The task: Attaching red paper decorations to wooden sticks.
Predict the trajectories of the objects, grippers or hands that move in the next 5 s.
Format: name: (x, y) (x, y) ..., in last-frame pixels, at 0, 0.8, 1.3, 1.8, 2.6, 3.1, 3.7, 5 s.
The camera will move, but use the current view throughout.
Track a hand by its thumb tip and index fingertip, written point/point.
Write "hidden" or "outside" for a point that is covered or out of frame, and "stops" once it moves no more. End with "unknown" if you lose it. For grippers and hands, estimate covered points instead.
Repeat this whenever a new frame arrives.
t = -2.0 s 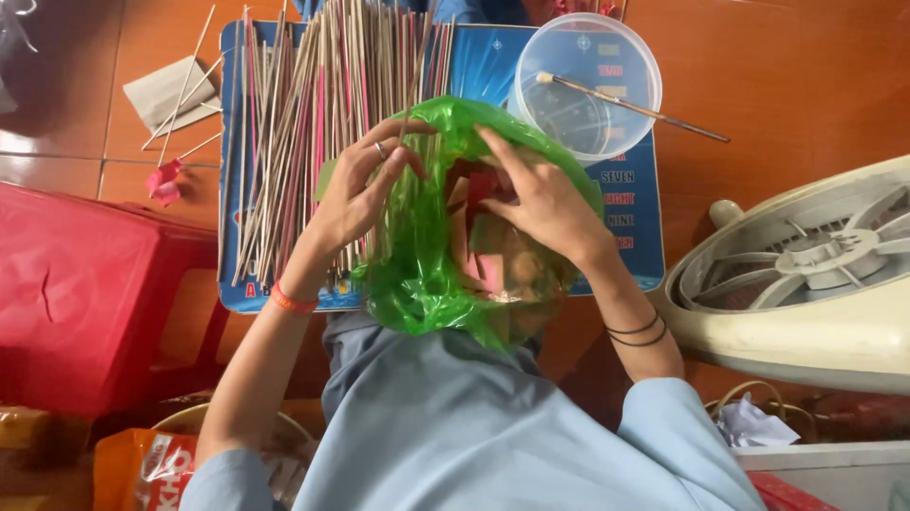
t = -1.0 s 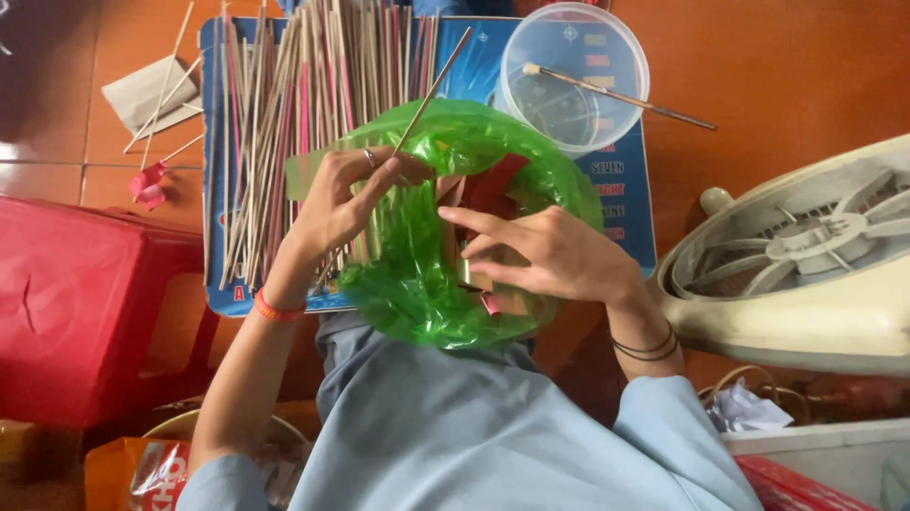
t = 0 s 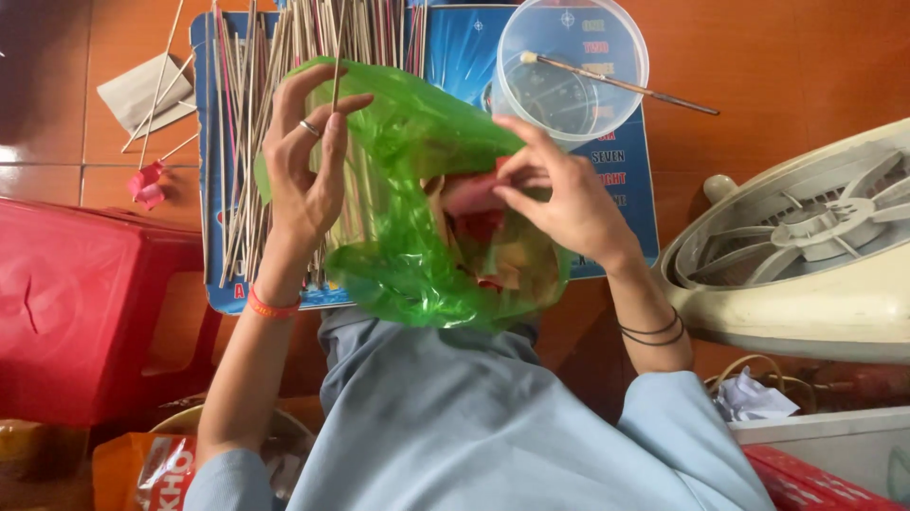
green plastic bag: (434, 206) (431, 209) (427, 214) (429, 217) (426, 213) (417, 216) (388, 224) (415, 209)
thin wooden stick: (337, 78) (410, 82) (389, 82) (371, 88) (313, 95) (344, 119) hidden (358, 79)
red paper piece: (475, 190) (473, 174) (448, 162) (446, 170) (409, 161) (430, 184) (453, 210) (422, 150)
red paper piece: (469, 203) (485, 215) (451, 260) stops
left hand: (344, 115)/(368, 99) (404, 162)/(411, 123) (423, 173)/(421, 164) (418, 182)/(424, 176) (398, 168)/(394, 139) (376, 144)/(381, 124) (355, 160)/(356, 126) (391, 145)/(401, 147)
right hand: (494, 197)/(493, 117) (514, 191)/(526, 106) (494, 194)/(488, 115) (470, 168)/(470, 70) (440, 130)/(447, 45) (419, 230)/(406, 153) (459, 199)/(459, 125) (420, 133)/(431, 48)

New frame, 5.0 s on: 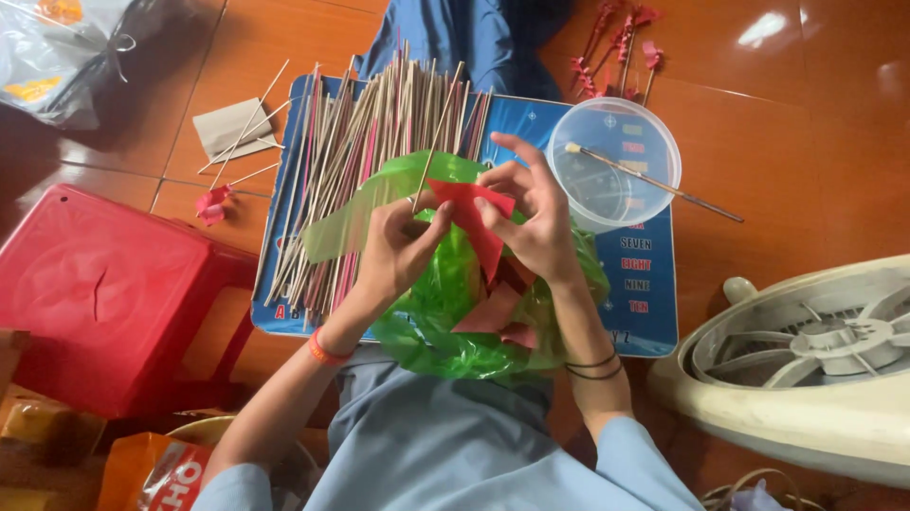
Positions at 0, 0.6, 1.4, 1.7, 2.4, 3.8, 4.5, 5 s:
thin wooden stick: (431, 153) (426, 147) (418, 150) (387, 152) (422, 152) (468, 295) (448, 294) (442, 303)
red paper piece: (476, 217) (459, 221) (472, 221) (457, 194) (469, 183) (493, 191) (468, 185) (465, 199)
left hand: (450, 210)/(457, 212) (443, 207)/(447, 208) (422, 199)/(462, 217) (439, 209)/(451, 206) (422, 198)/(453, 193) (450, 218)/(458, 188) (470, 237)/(470, 236) (476, 248)/(480, 236)
right hand: (478, 204)/(497, 137) (469, 219)/(466, 165) (474, 207)/(519, 133) (465, 242)/(490, 151) (493, 190)/(520, 124) (524, 212)/(576, 97) (494, 211)/(549, 96) (493, 211)/(519, 110)

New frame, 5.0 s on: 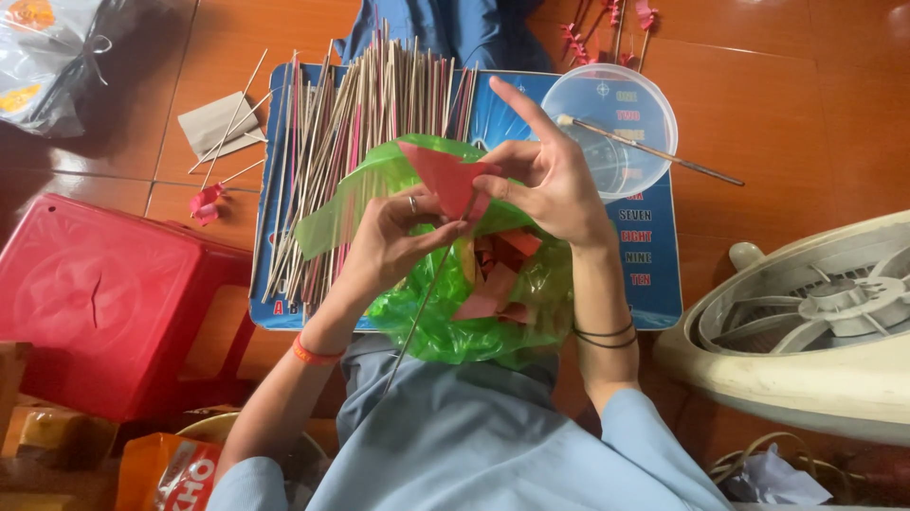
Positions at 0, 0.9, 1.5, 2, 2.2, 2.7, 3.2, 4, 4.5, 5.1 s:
green plastic bag: (452, 253) (458, 252) (474, 248) (477, 252) (474, 249) (468, 251) stops
thin wooden stick: (432, 287) (433, 278) (429, 273) (428, 275) (426, 274) (418, 263) stops
red paper piece: (449, 177) (439, 171) (439, 174) (441, 176) (439, 177) (429, 163) (431, 162) (427, 160) (432, 162) (434, 164)
left hand: (464, 228)/(468, 216) (460, 215)/(459, 207) (453, 212)/(454, 197) (453, 210)/(454, 197) (452, 209)/(453, 196) (439, 192)/(446, 179) (431, 184)/(445, 173) (429, 185)/(440, 172) (434, 187)/(446, 176) (434, 190)/(447, 181)
right hand: (478, 188)/(500, 80) (479, 182)/(481, 92) (633, 145)/(641, 116) (557, 140)/(563, 158) (559, 148)/(593, 181) (576, 149)/(532, 149) (475, 231)/(446, 196) (459, 223)/(446, 174) (475, 201)/(469, 150) (479, 204)/(470, 150)

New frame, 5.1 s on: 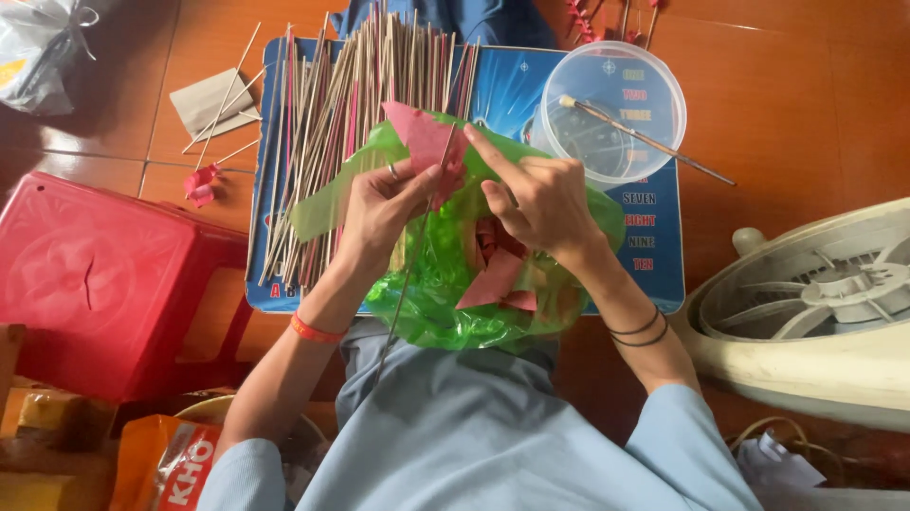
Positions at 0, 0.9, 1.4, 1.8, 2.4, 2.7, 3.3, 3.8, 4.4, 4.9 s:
thin wooden stick: (415, 251) (419, 236) (414, 248) (411, 245) (403, 251) (403, 249) (407, 251) (401, 251) (396, 258) (392, 231)
red paper piece: (431, 142) (433, 150) (441, 144) (437, 142) (433, 147) (435, 149) (440, 150) (446, 159) (452, 163) (463, 149)
left hand: (431, 170)/(445, 160) (446, 183)/(450, 163) (448, 181)/(454, 172) (447, 179)/(445, 172) (439, 180)/(445, 172) (439, 181)/(444, 175) (443, 189)/(450, 193) (443, 193)/(451, 202) (451, 200)/(458, 194) (451, 195)/(460, 183)
right hand: (478, 184)/(469, 126) (481, 142)/(480, 81) (483, 143)/(486, 72) (482, 147)/(486, 70) (485, 149)/(471, 83) (479, 158)/(472, 82) (479, 167)/(473, 99) (481, 178)/(488, 88) (488, 177)/(490, 89) (497, 150)/(512, 66)

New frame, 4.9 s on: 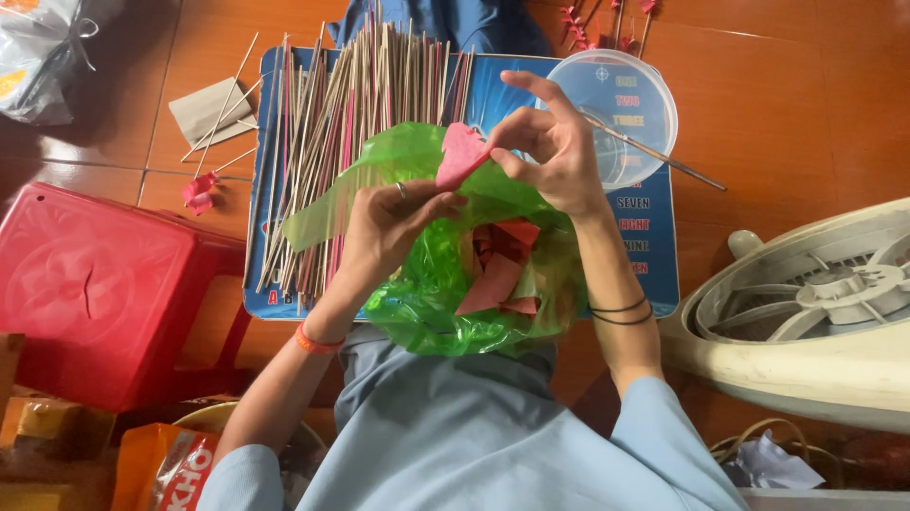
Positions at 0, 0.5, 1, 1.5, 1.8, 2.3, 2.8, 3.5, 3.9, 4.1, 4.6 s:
thin wooden stick: (391, 236) (393, 238) (385, 231) (383, 224) (381, 222) (379, 227) (375, 230) (371, 239) (364, 244) (360, 242) (340, 236)
red paper piece: (461, 155) (458, 154) (446, 148) (441, 133) (435, 136) (435, 138) (424, 146) (423, 141) (428, 146) (430, 147) (433, 157)
left hand: (449, 200)/(457, 188) (444, 194)/(454, 186) (436, 182)/(442, 182) (433, 178)/(439, 179) (432, 179)/(436, 176) (439, 182)/(441, 181) (430, 178)/(433, 170) (428, 179)/(426, 166) (431, 180)/(434, 180) (433, 185)/(431, 180) (434, 198)/(440, 178)
right hand: (493, 156)/(507, 73) (480, 170)/(485, 87) (468, 144)/(478, 88) (469, 146)/(478, 93) (468, 147)/(475, 91) (463, 152)/(480, 86) (454, 163)/(464, 95) (454, 166)/(445, 152) (461, 167)/(448, 154) (458, 178)/(455, 165) (470, 154)/(461, 155)

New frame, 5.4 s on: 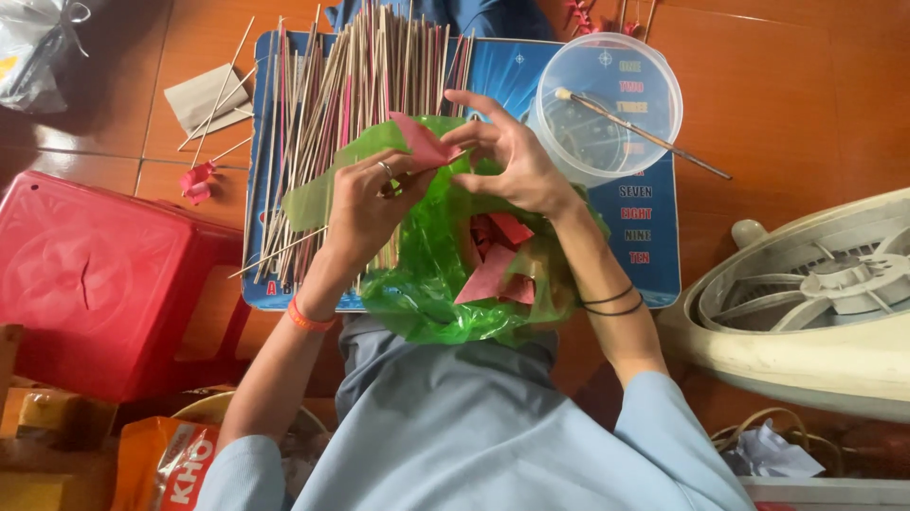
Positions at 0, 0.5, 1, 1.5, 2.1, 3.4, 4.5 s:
thin wooden stick: (348, 216) (351, 215) (352, 217) (349, 216) (348, 213) (355, 218) (379, 205)
red paper piece: (425, 145) (436, 136) (435, 135) (432, 138) (433, 135) (441, 133) (465, 121)
right hand: (458, 183)/(452, 98) (460, 168)/(464, 82) (458, 169)/(461, 90) (463, 159)/(464, 101) (462, 162)/(456, 96) (466, 151)/(468, 83) (492, 130)/(515, 55)

